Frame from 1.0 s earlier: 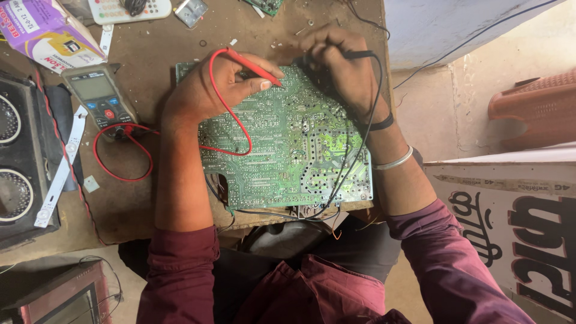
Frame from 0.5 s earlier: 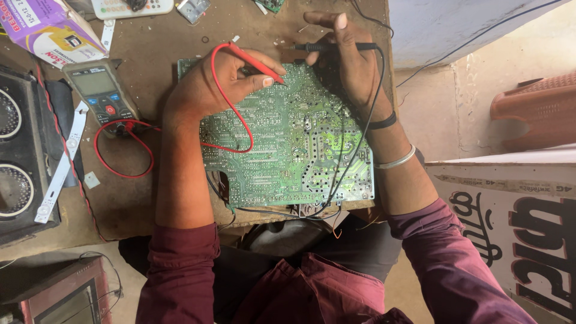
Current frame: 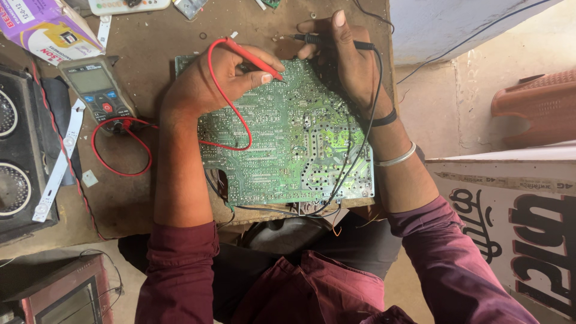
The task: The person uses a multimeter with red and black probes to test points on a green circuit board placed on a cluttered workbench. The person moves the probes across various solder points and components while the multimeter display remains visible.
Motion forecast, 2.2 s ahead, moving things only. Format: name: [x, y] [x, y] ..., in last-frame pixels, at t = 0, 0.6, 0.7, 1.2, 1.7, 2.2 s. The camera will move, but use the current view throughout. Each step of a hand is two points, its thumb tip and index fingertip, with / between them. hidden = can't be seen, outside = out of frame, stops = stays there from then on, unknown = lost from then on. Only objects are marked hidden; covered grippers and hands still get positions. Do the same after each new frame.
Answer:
right hand: [343, 13]/[302, 29] [336, 19]/[301, 30] [336, 18]/[301, 31] [334, 20]/[301, 31] stops

